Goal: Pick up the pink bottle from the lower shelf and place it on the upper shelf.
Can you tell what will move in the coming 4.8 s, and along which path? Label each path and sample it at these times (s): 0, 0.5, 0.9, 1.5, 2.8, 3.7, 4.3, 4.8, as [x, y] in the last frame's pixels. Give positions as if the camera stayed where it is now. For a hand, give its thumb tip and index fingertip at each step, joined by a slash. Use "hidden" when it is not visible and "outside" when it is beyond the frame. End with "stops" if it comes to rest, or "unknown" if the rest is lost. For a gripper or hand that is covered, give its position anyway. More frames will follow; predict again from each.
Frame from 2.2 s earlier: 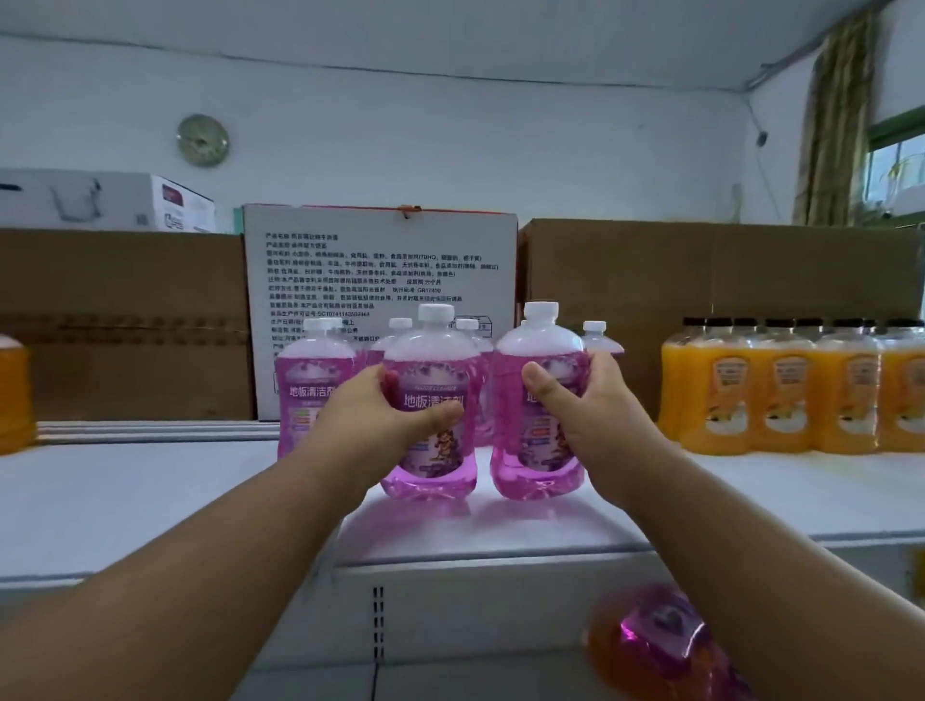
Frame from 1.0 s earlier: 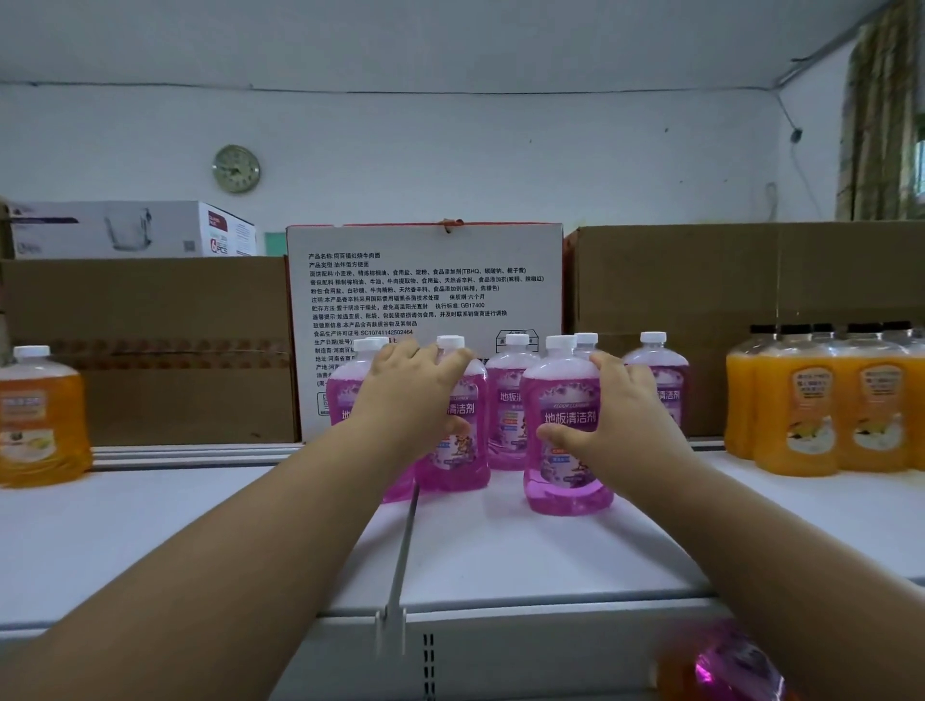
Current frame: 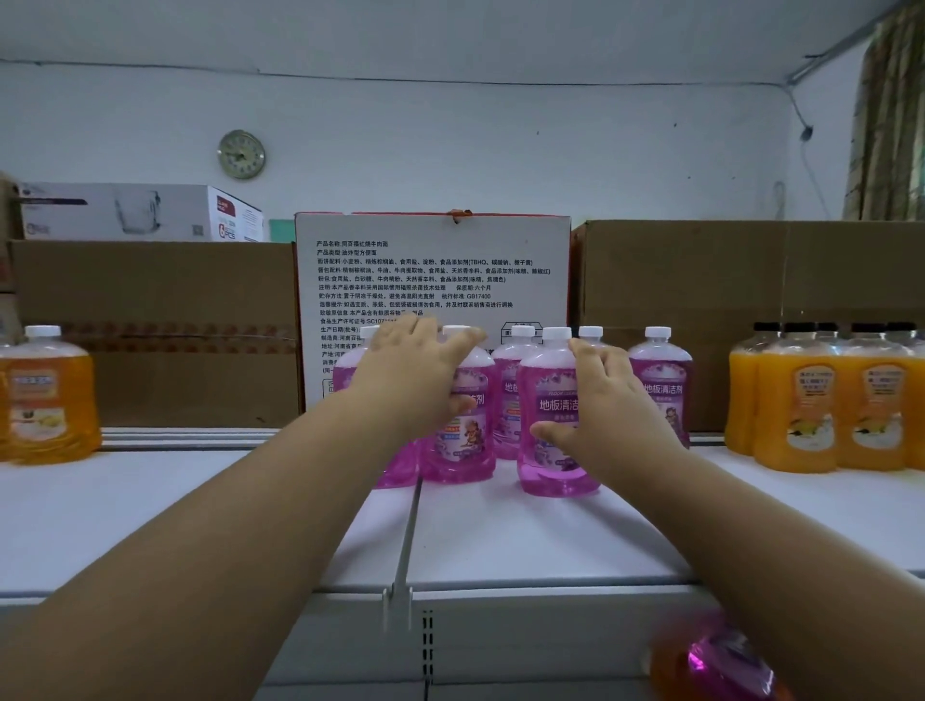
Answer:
pink floor cleaner bottle: [558, 418] [542, 409] [533, 407] [514, 407] stops
pink floor cleaner bottle: [730, 661] [730, 661] [730, 661] [730, 661] [730, 661] [730, 661] [724, 650] outside
left hand: [478, 390]/[478, 324] [512, 520]/[496, 500] [513, 524]/[494, 503] [562, 546]/[549, 489] outside outside outside/[721, 685] outside
right hand: [529, 425]/[570, 337] [515, 425]/[557, 341] [507, 423]/[550, 340] [587, 539]/[621, 432] outside outside/[811, 670] [712, 652]/[752, 645] outside

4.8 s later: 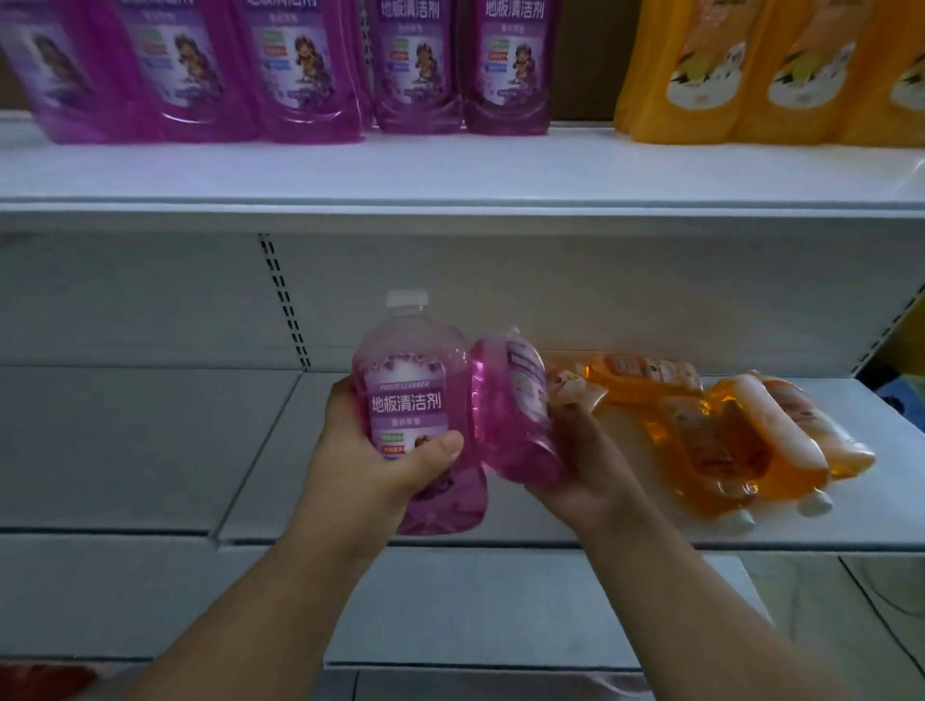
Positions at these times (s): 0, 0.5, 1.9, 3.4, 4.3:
pink floor cleaner bottle: [419, 419] [353, 582] [463, 50] [412, 28] [404, 76]
pink floor cleaner bottle: [515, 408] [527, 438] [629, 2] [539, 44] [508, 76]
left hand: [461, 450]/[407, 377] outside/[298, 482] [474, 38]/outside [430, 40]/outside [467, 127]/[458, 88]
right hand: [536, 393]/[500, 378] [503, 508]/[494, 417] outside [516, 16]/outside outside

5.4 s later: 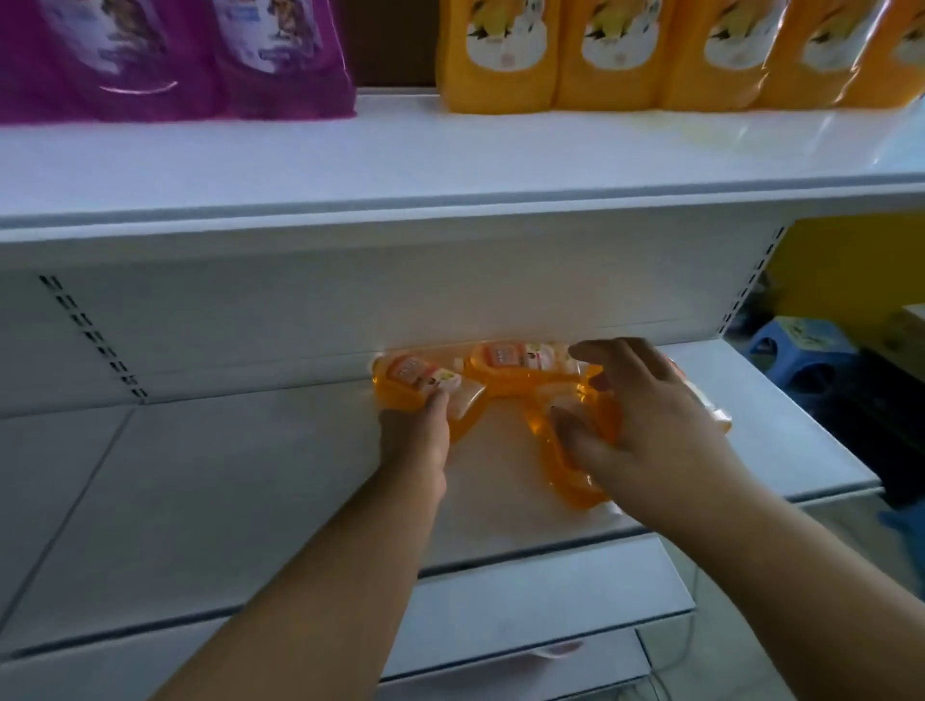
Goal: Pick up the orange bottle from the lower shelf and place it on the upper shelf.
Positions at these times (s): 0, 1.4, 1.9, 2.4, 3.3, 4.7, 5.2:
orange floor cleaner bottle: [426, 387] [443, 485] [387, 494] outside hidden hidden hidden
orange floor cleaner bottle: [520, 364] [497, 367] [431, 389] [8, 656] hidden hidden hidden
left hand: [458, 381]/[427, 395] [461, 481]/[432, 445] [381, 488]/[369, 454] outside unknown
right hand: [553, 413]/[566, 348] [485, 401]/[492, 346] [424, 432]/[422, 346] outside/[8, 549] unknown

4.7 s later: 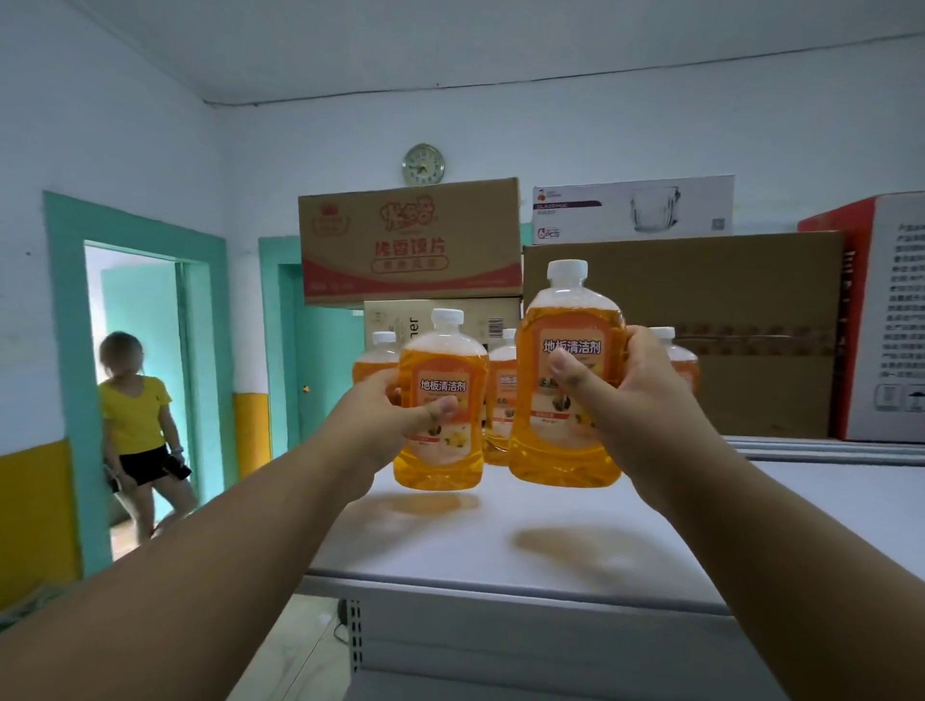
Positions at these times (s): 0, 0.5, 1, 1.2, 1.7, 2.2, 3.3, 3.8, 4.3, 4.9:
orange floor cleaner bottle: [441, 406] [367, 415] [374, 409] stops
orange floor cleaner bottle: [568, 382] [470, 403] [458, 432] [453, 430] [462, 418] [451, 410] [439, 407] stops
left hand: [458, 398]/[439, 381] [383, 406]/[365, 394] [384, 402]/[358, 393] [385, 402]/[353, 387] [404, 512]/[392, 488] [405, 524]/[389, 503] [582, 550]/[550, 508] unknown
right hand: [558, 350]/[582, 333] [447, 373]/[484, 360] [430, 407]/[473, 383] [428, 410]/[465, 386] [433, 415]/[481, 352] [422, 410]/[472, 356] [602, 469]/[613, 411] unknown

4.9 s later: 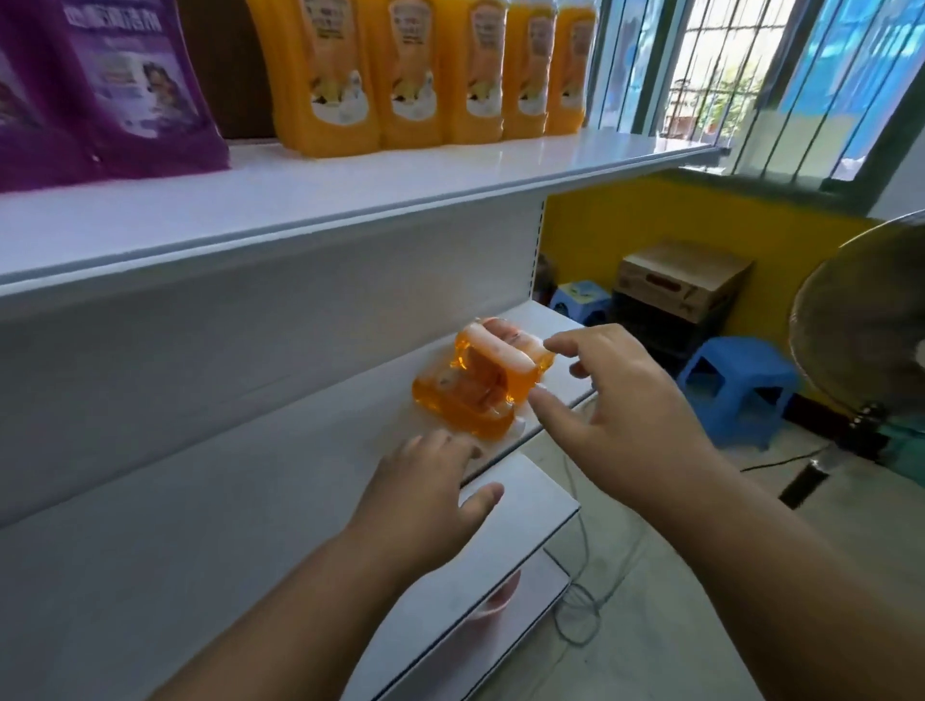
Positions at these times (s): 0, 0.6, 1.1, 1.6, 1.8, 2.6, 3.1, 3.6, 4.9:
orange floor cleaner bottle: [462, 403] [476, 401] [472, 399] [550, 346] [579, 332] outside hidden hidden hidden
orange floor cleaner bottle: [517, 340] [517, 340] [517, 340] [508, 347] [534, 310] outside hidden hidden hidden
left hand: [504, 481]/[488, 444] [488, 422]/[479, 375] [524, 398]/[456, 373] [595, 311]/[513, 310] [627, 307]/[544, 297] unknown
right hand: [528, 392]/[538, 340] [519, 343]/[509, 322] [515, 331]/[503, 319] [505, 362]/[512, 313] [523, 336]/[530, 305] outside/[134, 661] unknown

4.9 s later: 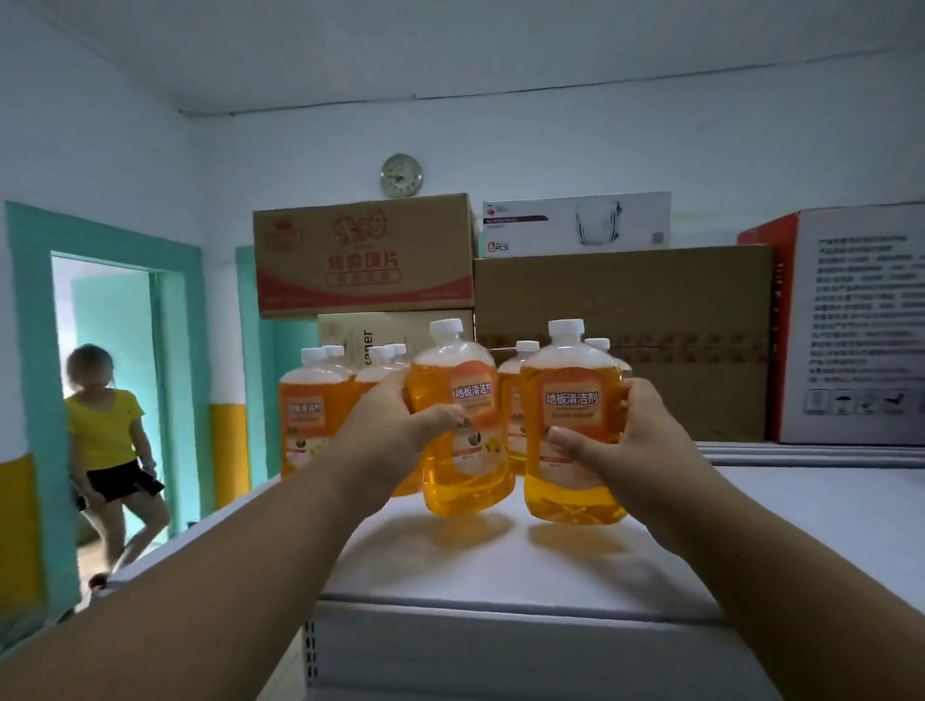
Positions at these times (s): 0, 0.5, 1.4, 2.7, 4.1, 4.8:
orange floor cleaner bottle: [460, 422] [463, 442] [456, 425] [448, 417] hidden hidden
orange floor cleaner bottle: [572, 428] [562, 449] [544, 432] [523, 423] hidden hidden
left hand: [468, 401]/[454, 380] [498, 439]/[483, 336] [472, 426]/[471, 346] [514, 525]/[504, 499] unknown
right hand: [545, 430]/[588, 385] [544, 458]/[584, 395] [522, 443]/[561, 365] [525, 442]/[556, 360] unknown

